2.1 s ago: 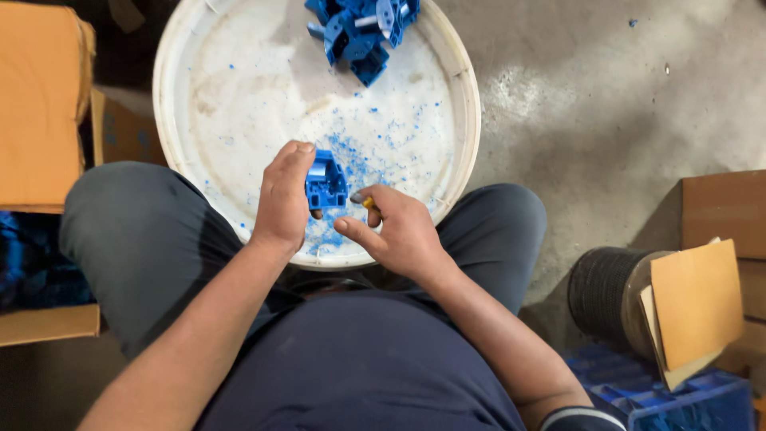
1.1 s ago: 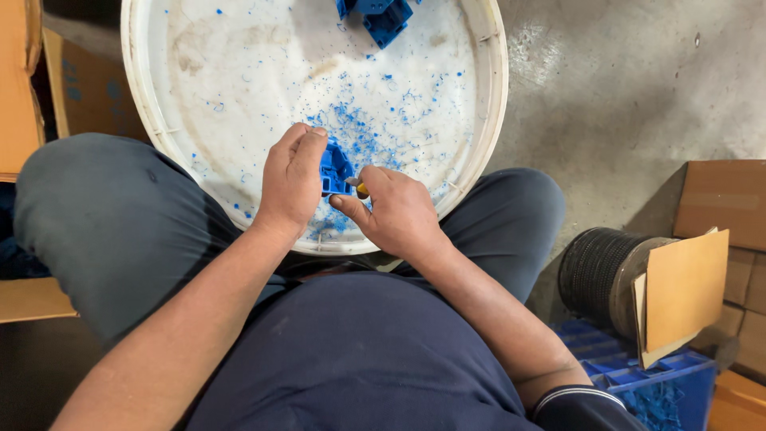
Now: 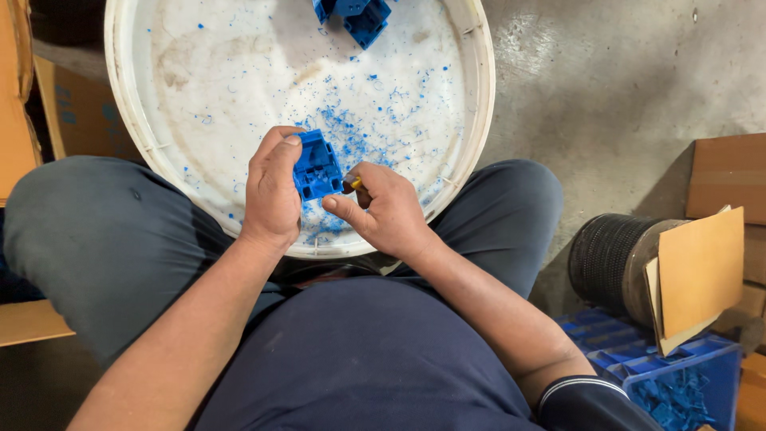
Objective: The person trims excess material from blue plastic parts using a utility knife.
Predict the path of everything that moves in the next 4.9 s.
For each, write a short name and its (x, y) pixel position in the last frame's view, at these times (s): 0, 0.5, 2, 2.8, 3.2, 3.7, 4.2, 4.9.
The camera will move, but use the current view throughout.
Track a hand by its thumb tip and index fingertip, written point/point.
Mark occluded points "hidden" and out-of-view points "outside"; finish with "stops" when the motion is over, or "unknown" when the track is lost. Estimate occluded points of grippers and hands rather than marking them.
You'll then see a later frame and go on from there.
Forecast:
blue plastic housing part: (317, 165) (319, 168) (323, 158) (292, 158) (313, 165) (302, 162) (310, 159) (309, 145)
yellow utility knife: (357, 186) (357, 195) (357, 169) (336, 196) (333, 189) (339, 189) (330, 186) (342, 180)
left hand: (294, 141)/(308, 144) (300, 139)/(314, 144) (296, 136)/(312, 152) (282, 130)/(279, 133) (301, 138)/(295, 147) (290, 134)/(287, 143) (298, 131)/(294, 139) (311, 122)/(301, 103)
right hand: (323, 205)/(355, 193) (322, 205)/(364, 209) (340, 170)/(339, 172) (344, 207)/(334, 191) (338, 208)/(339, 196) (341, 206)/(333, 198) (339, 206)/(329, 182) (346, 201)/(334, 179)

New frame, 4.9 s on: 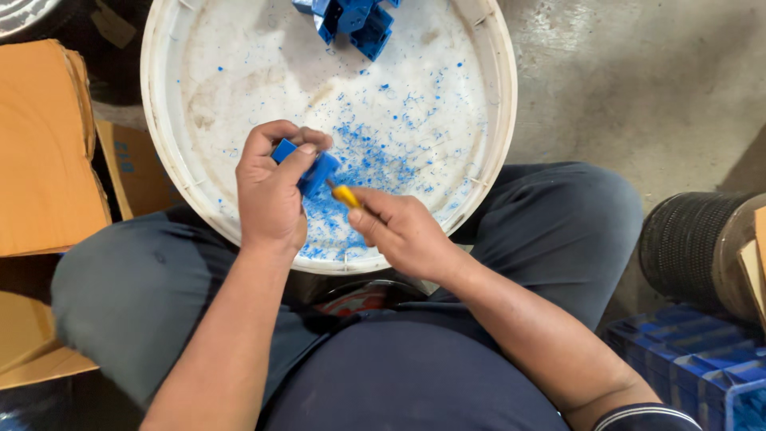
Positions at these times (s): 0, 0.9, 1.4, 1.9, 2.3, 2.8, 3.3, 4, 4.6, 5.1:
blue plastic housing part: (312, 169) (319, 182) (320, 179) (319, 179) (319, 180) (304, 182) (340, 184) (286, 127) (335, 155) (331, 152)
yellow utility knife: (347, 198) (340, 213) (346, 202) (342, 203) (342, 204) (371, 180) (386, 198) (366, 131) (364, 170) (358, 169)
left hand: (311, 148)/(300, 132) (310, 157)/(301, 166) (309, 159)/(300, 170) (306, 157)/(297, 170) (306, 158)/(294, 173) (295, 154)/(288, 164) (317, 165)/(336, 161) (331, 165)/(301, 111) (355, 192)/(352, 147) (357, 193)/(354, 148)
right hand: (352, 216)/(341, 197) (346, 221)/(335, 222) (349, 215)/(345, 195) (344, 220)/(342, 199) (343, 220)/(341, 200) (369, 194)/(364, 190) (366, 181)/(371, 199) (379, 142)/(372, 126) (366, 182)/(368, 164) (362, 182)/(364, 161)

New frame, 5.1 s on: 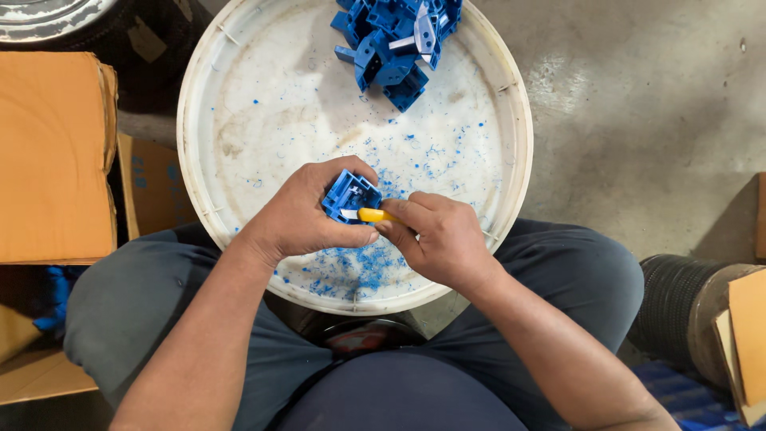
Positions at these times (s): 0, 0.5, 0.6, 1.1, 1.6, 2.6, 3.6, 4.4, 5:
yellow utility knife: (376, 215) (377, 206) (377, 205) (381, 193) (392, 204) (387, 207) (383, 194) (387, 200) (386, 203)
left hand: (373, 240)/(374, 194) (387, 224)/(370, 184) (389, 224)/(371, 183) (399, 211)/(368, 177) (393, 227)/(370, 174) (391, 229)/(375, 183) (391, 211)/(366, 176) (369, 216)/(364, 176) (368, 217)/(362, 176)
right hand: (379, 228)/(382, 207) (387, 221)/(382, 197) (387, 220)/(383, 196) (394, 212)/(388, 189) (396, 214)/(396, 201) (390, 215)/(391, 198) (391, 207)/(389, 193) (399, 203)/(395, 219) (392, 205)/(392, 209)

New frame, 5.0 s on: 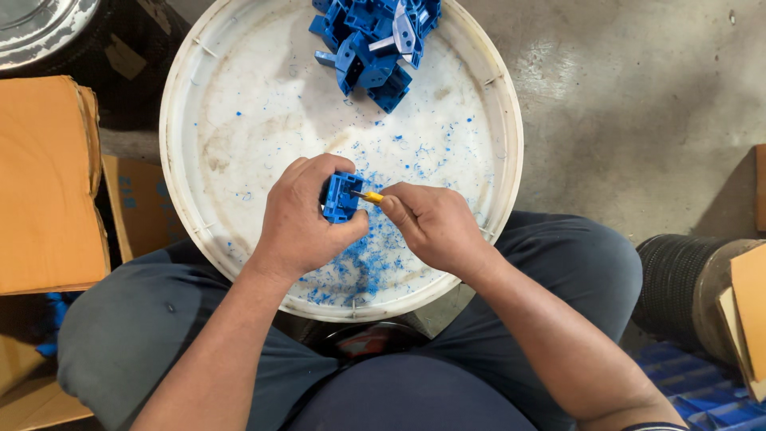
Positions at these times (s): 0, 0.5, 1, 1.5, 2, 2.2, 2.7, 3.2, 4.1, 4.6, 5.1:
yellow utility knife: (376, 199) (373, 199) (373, 200) (365, 185) (370, 192) (369, 192) (369, 197) (374, 181) (374, 192) stops
left hand: (359, 213)/(350, 174) (361, 215)/(353, 177) (361, 215)/(353, 178) (377, 202)/(349, 168) (383, 204)/(348, 171) (388, 211)/(353, 175) (393, 211)/(356, 172) (383, 200)/(349, 166) (383, 209)/(355, 172) stops
right hand: (380, 200)/(382, 205) (377, 203)/(382, 207) (375, 204)/(377, 201) (380, 199)/(369, 167) (382, 195)/(381, 210) (381, 194)/(382, 213) (383, 206)/(379, 205) (378, 190)/(375, 199) (380, 207)/(373, 177) stops

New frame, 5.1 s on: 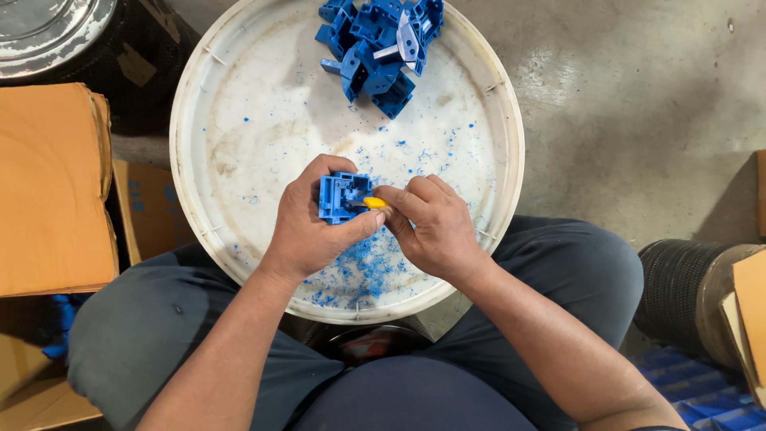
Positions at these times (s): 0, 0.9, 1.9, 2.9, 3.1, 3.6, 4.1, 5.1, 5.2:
blue plastic housing part: (345, 198) (349, 209) (348, 213) (344, 212) (343, 212) (347, 207) (343, 207) (369, 224) (369, 224)
yellow utility knife: (377, 204) (370, 214) (368, 222) (368, 227) (370, 227) (413, 188) (395, 207) (392, 196) (392, 195)
left hand: (382, 219)/(359, 182) (374, 228)/(358, 190) (367, 234)/(360, 195) (368, 245)/(361, 201) (368, 245)/(361, 201) (362, 233)/(353, 188) (379, 248)/(360, 190) (395, 267)/(378, 204) (396, 268)/(379, 203)
right hand: (384, 215)/(378, 190) (378, 218)/(382, 222) (372, 224)/(386, 235) (377, 241)/(375, 220) (377, 241)/(377, 220) (398, 199)/(397, 196) (393, 212)/(390, 202) (372, 235)/(378, 206) (373, 236)/(380, 206)

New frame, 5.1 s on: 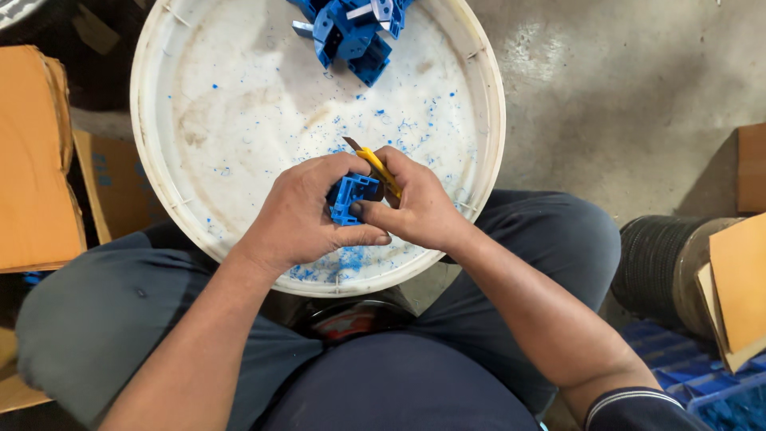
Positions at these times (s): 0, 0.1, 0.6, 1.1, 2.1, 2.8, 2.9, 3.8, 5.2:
blue plastic housing part: (356, 199) (356, 199) (357, 206) (358, 208) (356, 170) (324, 176) (330, 177) (343, 189) (333, 174)
yellow utility knife: (379, 169) (380, 168) (371, 166) (369, 164) (398, 170) (379, 174) (373, 180) (376, 194) (375, 188)
left hand: (383, 244)/(366, 177) (384, 245)/(367, 176) (384, 241)/(368, 184) (384, 240)/(369, 183) (326, 143)/(327, 123) (332, 143)/(320, 167) (335, 147)/(324, 168) (346, 168)/(333, 183) (336, 153)/(316, 169)
right hand: (359, 210)/(365, 179) (360, 211)/(367, 179) (362, 213)/(368, 181) (369, 211)/(375, 182) (377, 183)/(372, 136) (376, 182)/(362, 160) (372, 185)/(360, 167) (345, 209)/(377, 196) (339, 210)/(379, 204)

